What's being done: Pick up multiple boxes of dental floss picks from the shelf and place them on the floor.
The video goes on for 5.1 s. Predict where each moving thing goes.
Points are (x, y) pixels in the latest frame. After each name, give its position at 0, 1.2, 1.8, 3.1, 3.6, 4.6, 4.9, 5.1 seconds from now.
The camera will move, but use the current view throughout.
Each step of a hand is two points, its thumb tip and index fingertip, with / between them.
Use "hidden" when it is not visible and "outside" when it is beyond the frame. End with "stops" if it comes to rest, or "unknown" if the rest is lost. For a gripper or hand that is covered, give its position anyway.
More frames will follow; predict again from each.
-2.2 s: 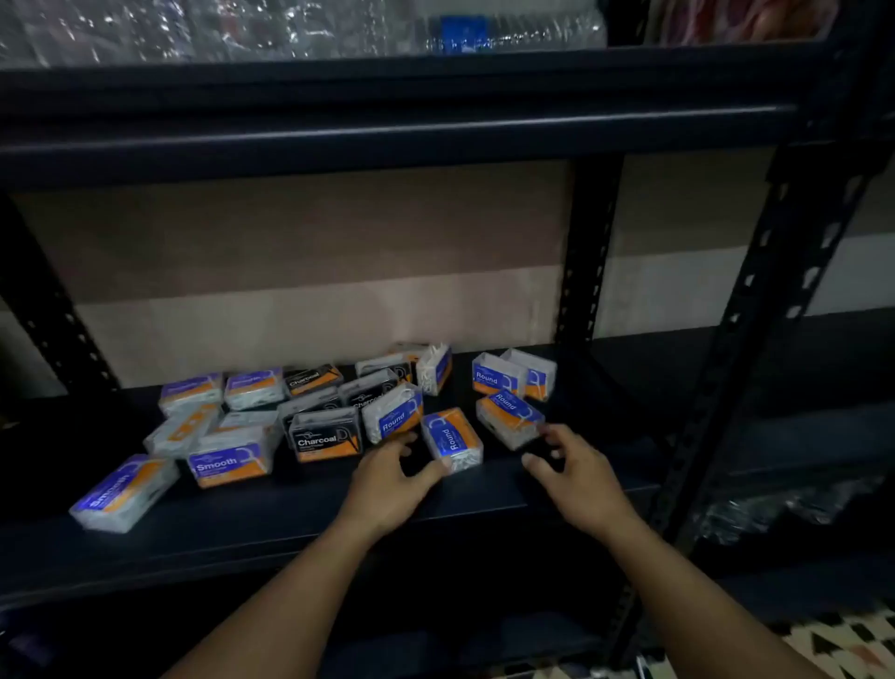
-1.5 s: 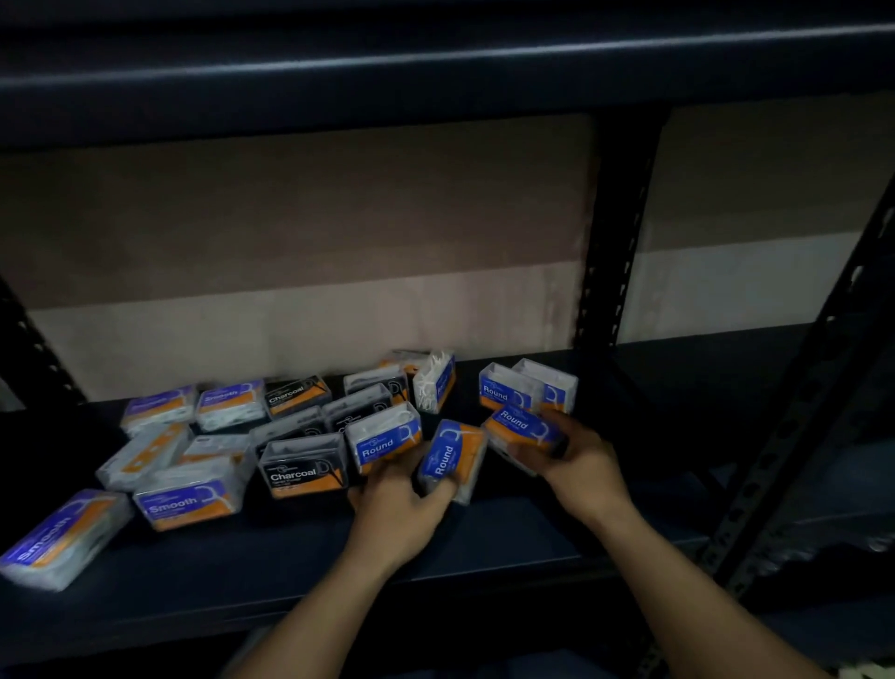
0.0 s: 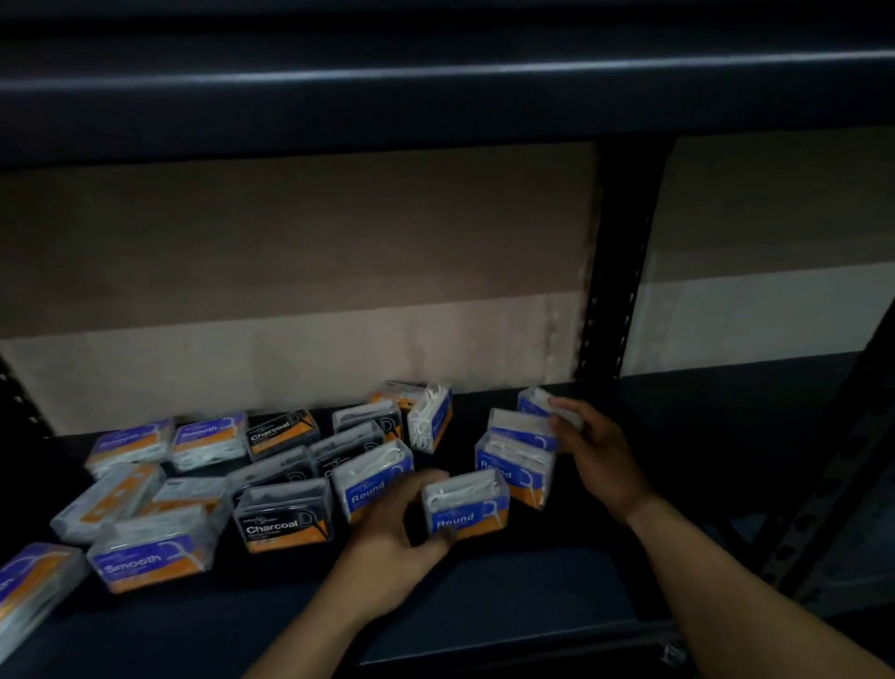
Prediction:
blue Round floss pick box: (466, 505) (446, 567) outside outside hidden hidden hidden hidden
blue Round floss pick box: (513, 469) (445, 519) outside outside hidden hidden hidden hidden
blue Round floss pick box: (522, 431) (531, 455) outside outside hidden hidden hidden hidden
blue Round floss pick box: (548, 409) (547, 421) outside outside hidden hidden hidden hidden
pair of black Charcoal floss pick boxes: (281, 507) (281, 507) (281, 507) (281, 507) (281, 507) (281, 507) (280, 501) (267, 489)
left hand: (456, 528)/(453, 479) (461, 598)/(430, 524) outside outside outside (344, 600)/(335, 559) (357, 558)/(347, 510) (360, 530)/(327, 487)
right hand: (551, 418)/(545, 405) (530, 466)/(546, 433) outside/(608, 631) outside outside (453, 587)/(457, 551) (451, 523)/(460, 496) (448, 497)/(460, 468)

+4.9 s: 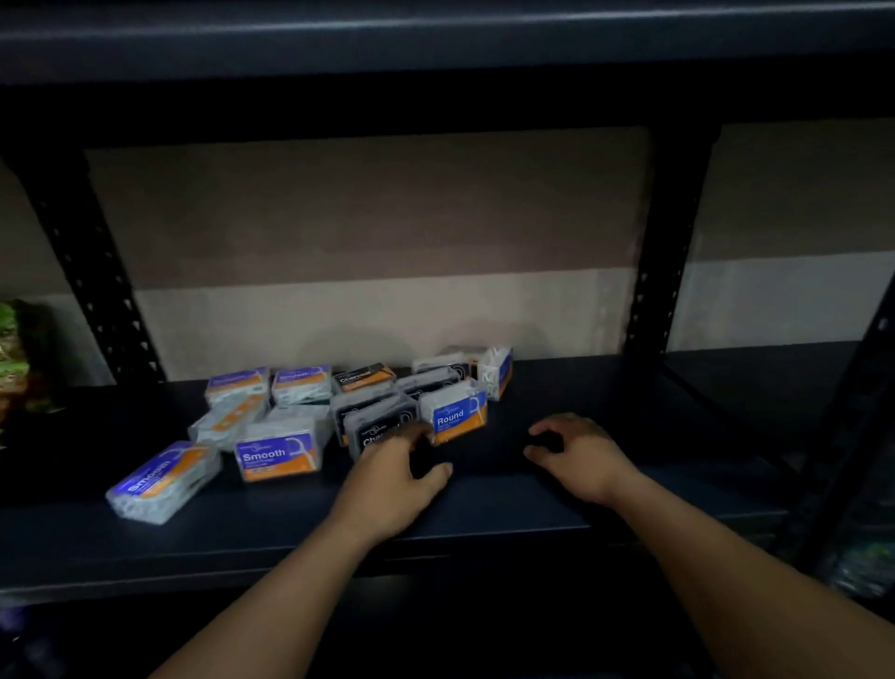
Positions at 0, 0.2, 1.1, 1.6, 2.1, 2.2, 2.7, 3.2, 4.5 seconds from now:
blue Round floss pick box: (454, 413) (454, 413) (445, 406) (435, 404) (432, 403) (429, 403) (430, 402) (433, 406) (442, 467)
blue Round floss pick box: (496, 372) (496, 372) (496, 372) (489, 365) (482, 363) (483, 362) (460, 335) (456, 340) (563, 424)
dark floss pick box with orange stripe: (458, 352) (458, 352) (458, 352) (458, 352) (458, 352) (458, 352) (464, 364) (467, 361) (540, 458)
black Charcoal floss pick box: (428, 384) (428, 384) (442, 376) (434, 375) (428, 373) (425, 373) (424, 374) (429, 377) (440, 431)
pair of black Charcoal floss pick boxes: (379, 419) (366, 410) (356, 396) stops
left hand: (449, 461)/(437, 426) (449, 442)/(419, 408) (464, 427)/(437, 365) (450, 424)/(421, 373) (447, 421)/(418, 373) (445, 420)/(416, 372) (448, 419)/(413, 369) (449, 425)/(418, 378) (468, 493)/(423, 435)
right hand: (524, 448)/(528, 432) (519, 431)/(526, 412) (517, 390)/(519, 337) (480, 388)/(484, 337) (480, 378)/(477, 349) (480, 375)/(483, 353) (468, 354)/(469, 317) (456, 369)/(468, 317) (551, 467)/(584, 399)

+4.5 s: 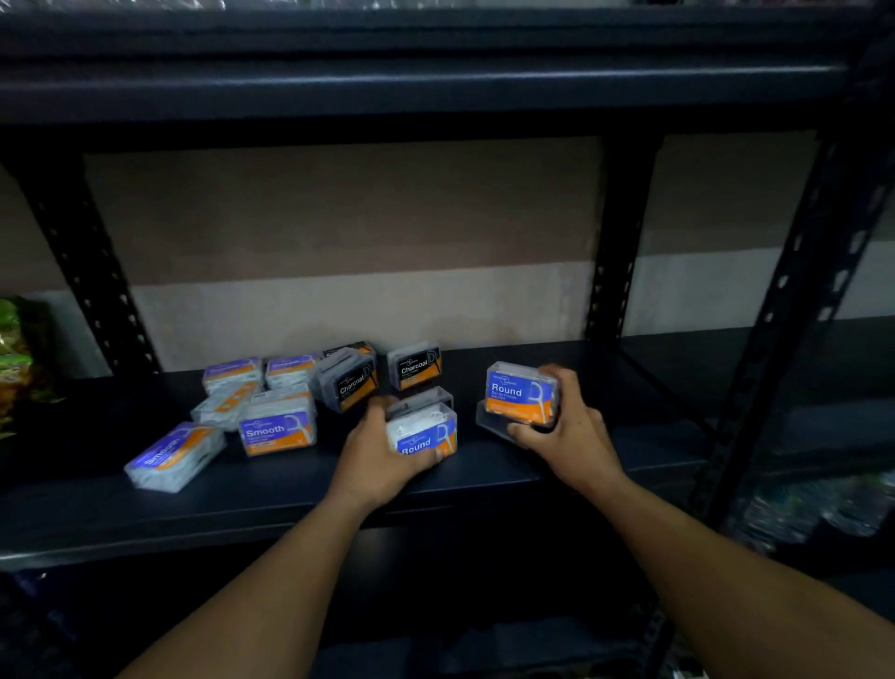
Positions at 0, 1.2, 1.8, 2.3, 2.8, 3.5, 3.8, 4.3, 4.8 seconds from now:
blue Round floss pick box: (422, 434) outside outside outside hidden hidden hidden hidden hidden
blue Round floss pick box: (520, 393) outside outside outside hidden hidden hidden hidden hidden
dark floss pick box with orange stripe: (503, 424) outside outside outside hidden hidden hidden hidden hidden
black Charcoal floss pick box: (420, 405) outside outside hidden hidden hidden hidden hidden hidden
purple Smooth floss pick box: (277, 427) (277, 427) (277, 427) (277, 427) (277, 427) (277, 427) (277, 427) (273, 404) (247, 397)
left hand: (444, 454)/(406, 408) outside outside outside outside/(430, 671) (364, 515)/(358, 463) (345, 477)/(335, 457) (355, 424)/(317, 400) (349, 398)/(330, 366)
right hand: (512, 430)/(539, 374) outside/(535, 664) outside outside outside/(479, 650) (408, 494)/(414, 445) (418, 469)/(420, 442) (420, 406)/(434, 371) (410, 386)/(418, 331)

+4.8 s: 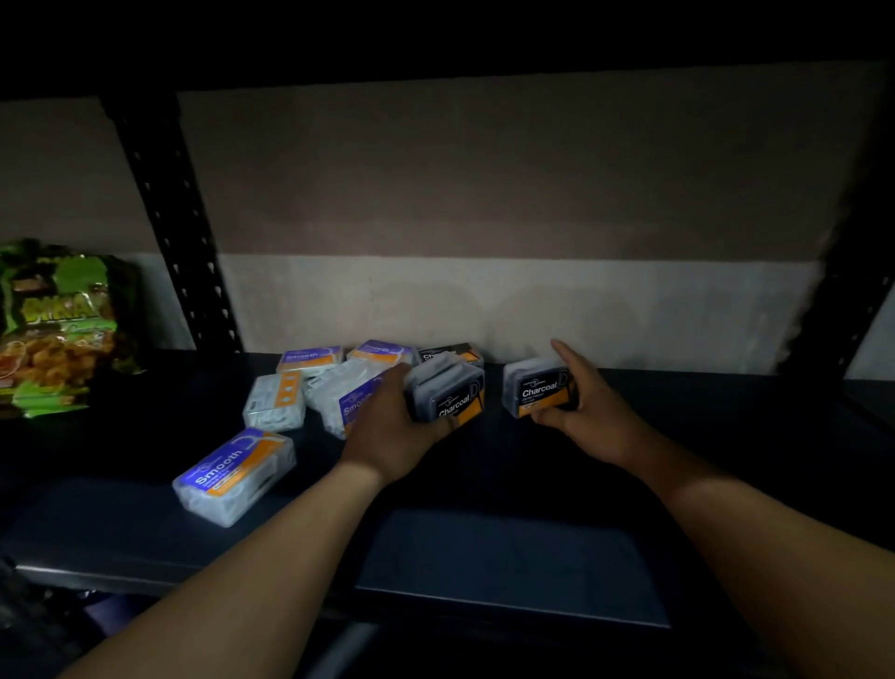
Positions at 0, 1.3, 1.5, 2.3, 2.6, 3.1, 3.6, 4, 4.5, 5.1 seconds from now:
black Charcoal floss pick box: (538, 388) (466, 378) (478, 390) outside outside outside outside outside hidden hidden
pair of black Charcoal floss pick boxes: (447, 392) (406, 402) (415, 404) (434, 579) outside outside outside hidden hidden hidden
black Charcoal floss pick box: (450, 354) (446, 356) (461, 361) (590, 674) outside hidden hidden hidden hidden hidden
left hand: (452, 424)/(431, 376) (410, 435)/(381, 376) (417, 442)/(390, 388) outside/(404, 566) outside outside outside outside outside (213, 561)/(215, 476)
right hand: (532, 417)/(549, 341) (457, 397)/(465, 366) (466, 410)/(465, 368) outside/(585, 601) outside outside outside outside outside (349, 578)/(374, 511)

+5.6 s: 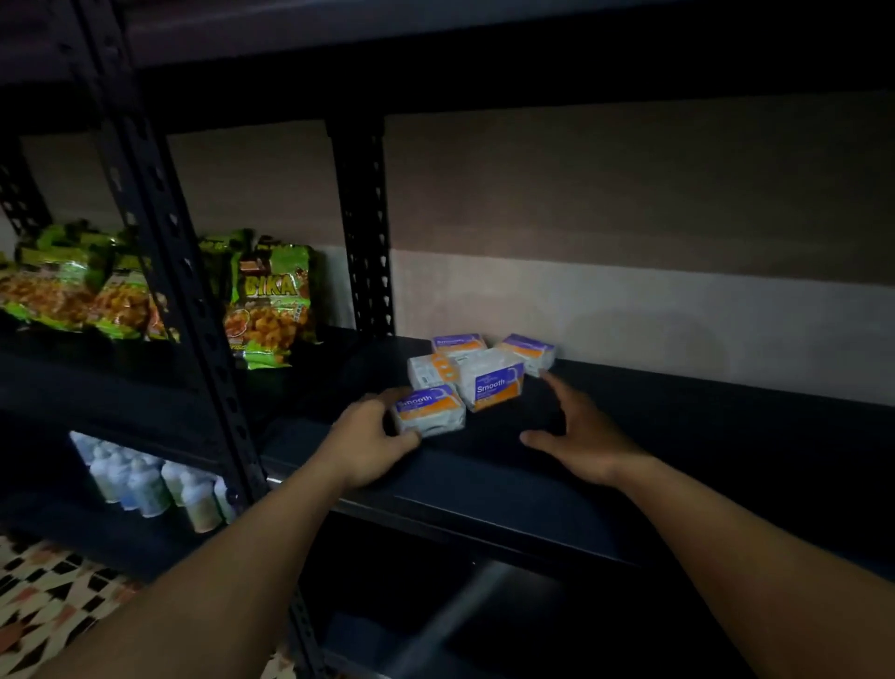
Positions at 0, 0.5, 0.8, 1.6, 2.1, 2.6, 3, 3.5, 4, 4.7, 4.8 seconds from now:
purple Smooth floss pick box: (428, 412) (429, 403) (421, 399) (411, 406) (411, 411) (409, 409) (410, 406) (410, 406) (417, 446) outside outside
purple Smooth floss pick box: (494, 382) (507, 385) (510, 384) (511, 383) (502, 380) (467, 369) (462, 373) (469, 382) (502, 440) outside outside
white and orange floss pick box: (432, 371) (432, 371) (432, 371) (427, 351) (417, 375) (410, 373) (404, 372) (403, 373) (415, 407) (431, 660) outside
white and orange floss pick box: (473, 358) (473, 358) (473, 358) (473, 358) (473, 358) (447, 346) (444, 348) (459, 356) (517, 420) outside outside
left hand: (422, 437)/(413, 395) (433, 434)/(421, 373) (431, 410)/(419, 377) (438, 361)/(414, 344) (408, 404)/(407, 367) (416, 416)/(398, 371) (421, 407)/(392, 370) (425, 411)/(390, 374) (437, 453)/(404, 412) outside/(419, 676) outside
right hand: (521, 436)/(537, 370) (511, 393)/(516, 363) (511, 391)/(519, 362) (510, 391)/(520, 355) (509, 390)/(518, 357) (469, 386)/(478, 347) (461, 393)/(474, 355) (471, 405)/(474, 363) (499, 473)/(502, 429) outside outside

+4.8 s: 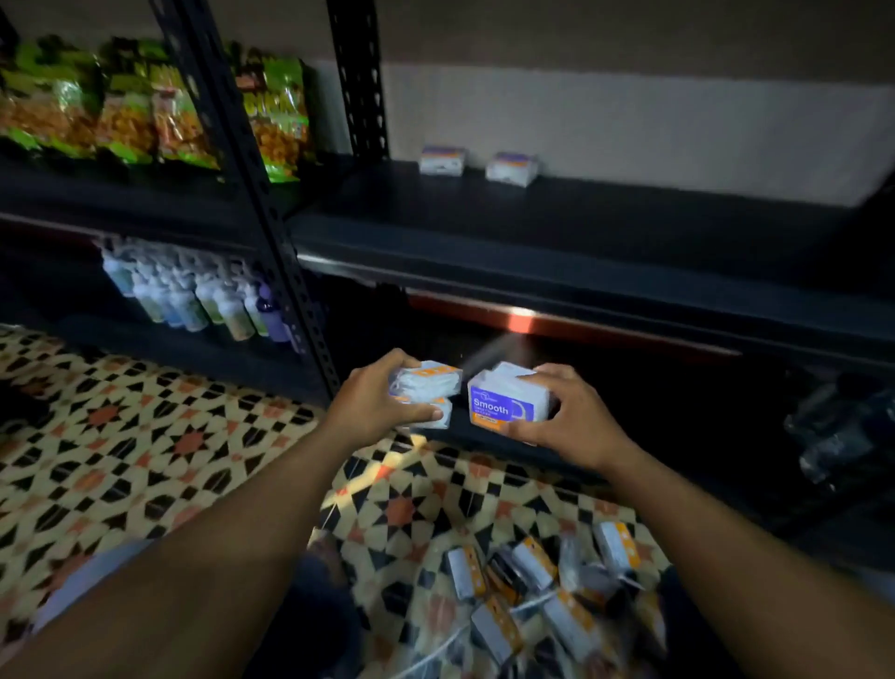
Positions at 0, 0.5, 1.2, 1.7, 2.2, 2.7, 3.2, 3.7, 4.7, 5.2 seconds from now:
purple Smooth floss pick box: (424, 412) (417, 540) hidden hidden hidden hidden hidden hidden hidden hidden
purple Smooth floss pick box: (506, 403) (471, 526) (434, 554) stops
white and orange floss pick box: (427, 381) (417, 511) hidden hidden hidden hidden hidden hidden hidden hidden
purple Smooth floss pick box: (442, 161) (442, 161) (442, 161) (442, 161) (442, 161) (442, 161) (453, 175) (445, 242) (379, 497) hidden
purple Smooth floss pick box: (512, 168) (512, 168) (512, 168) (512, 168) (512, 168) (512, 168) (511, 176) (516, 239) (450, 491) (435, 521)
left hand: (440, 416)/(417, 376) (431, 538)/(415, 512) (427, 505)/(418, 493) (476, 279)/(472, 242) (452, 221)/(442, 217) (460, 168)/(424, 132) (460, 184)/(444, 163) (454, 255)/(437, 216) (390, 503)/(373, 489) (386, 503)/(371, 508)
right hand: (504, 437)/(510, 391) (472, 540)/(479, 533) (469, 512)/(472, 497) (485, 270)/(483, 243) (512, 230)/(515, 219) (510, 177)/(533, 137) (510, 191)/(523, 170) (517, 257)/(531, 221) (444, 496)/(445, 488) (433, 508)/(437, 500)

